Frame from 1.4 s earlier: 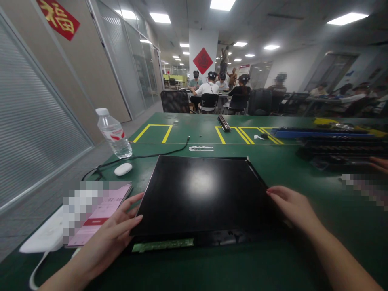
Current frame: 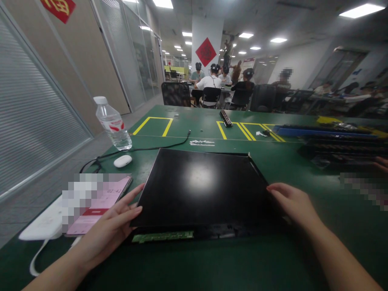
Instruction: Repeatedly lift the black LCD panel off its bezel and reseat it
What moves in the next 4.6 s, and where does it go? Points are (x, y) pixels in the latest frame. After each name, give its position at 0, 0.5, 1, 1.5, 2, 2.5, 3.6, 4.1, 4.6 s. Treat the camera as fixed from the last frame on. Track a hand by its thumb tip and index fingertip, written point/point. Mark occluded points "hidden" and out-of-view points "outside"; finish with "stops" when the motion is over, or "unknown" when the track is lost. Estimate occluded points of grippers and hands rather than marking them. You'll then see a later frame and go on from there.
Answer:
left hand: (148, 205)/(145, 184) (151, 207)/(148, 186) (145, 205)/(147, 188) (149, 211)/(149, 195) (149, 211)/(150, 194) (150, 208)/(153, 192) (150, 208)/(153, 191) (146, 215)/(151, 195) (147, 226)/(153, 202)

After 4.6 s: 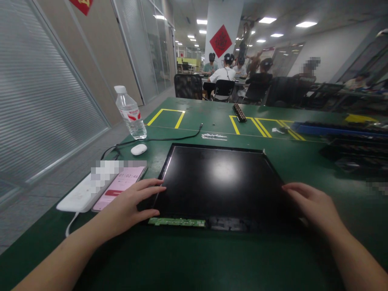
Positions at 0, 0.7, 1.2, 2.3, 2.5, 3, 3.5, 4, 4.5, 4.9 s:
left hand: (161, 211)/(167, 189) (161, 211)/(168, 197) (160, 212)/(167, 193) (155, 197)/(166, 187) (155, 196)/(167, 187) (159, 196)/(162, 184) (158, 194)/(166, 179) (156, 193)/(166, 185) (155, 194)/(164, 183) (158, 191)/(164, 184)
right hand: (288, 189)/(283, 189) (288, 189)/(283, 189) (289, 190)/(284, 190) (289, 190)/(285, 188) (287, 190)/(283, 188) (286, 191)/(283, 190) (283, 191)/(278, 183) stops

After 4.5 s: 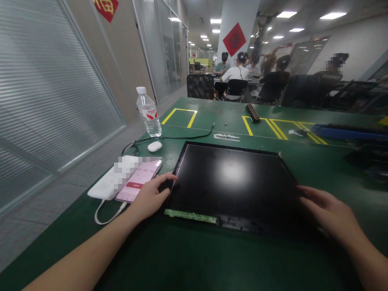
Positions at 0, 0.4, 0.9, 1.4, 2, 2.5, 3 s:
left hand: (169, 189)/(178, 180) (172, 186)/(177, 180) (173, 184)/(176, 180) (174, 185)/(176, 175) (173, 180)/(173, 168) (172, 181)/(169, 167) (174, 182)/(178, 174)

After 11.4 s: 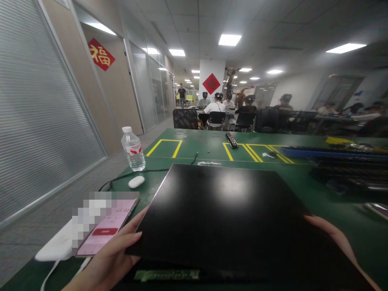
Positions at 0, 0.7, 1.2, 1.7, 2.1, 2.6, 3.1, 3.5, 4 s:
black LCD panel: (226, 209) (205, 205) (204, 205) (207, 209) (209, 209) (210, 209) stops
left hand: (137, 228)/(151, 205) (138, 221)/(135, 196) (141, 220)/(136, 197) (150, 222)/(152, 203) (153, 224)/(153, 203) (153, 224)/(153, 204) (155, 228)/(160, 202) stops
right hand: (299, 224)/(303, 215) (288, 212)/(279, 201) (287, 212)/(279, 203) (287, 211)/(282, 207) (288, 211)/(283, 209) (281, 215)/(279, 212) (281, 216)/(280, 215) stops

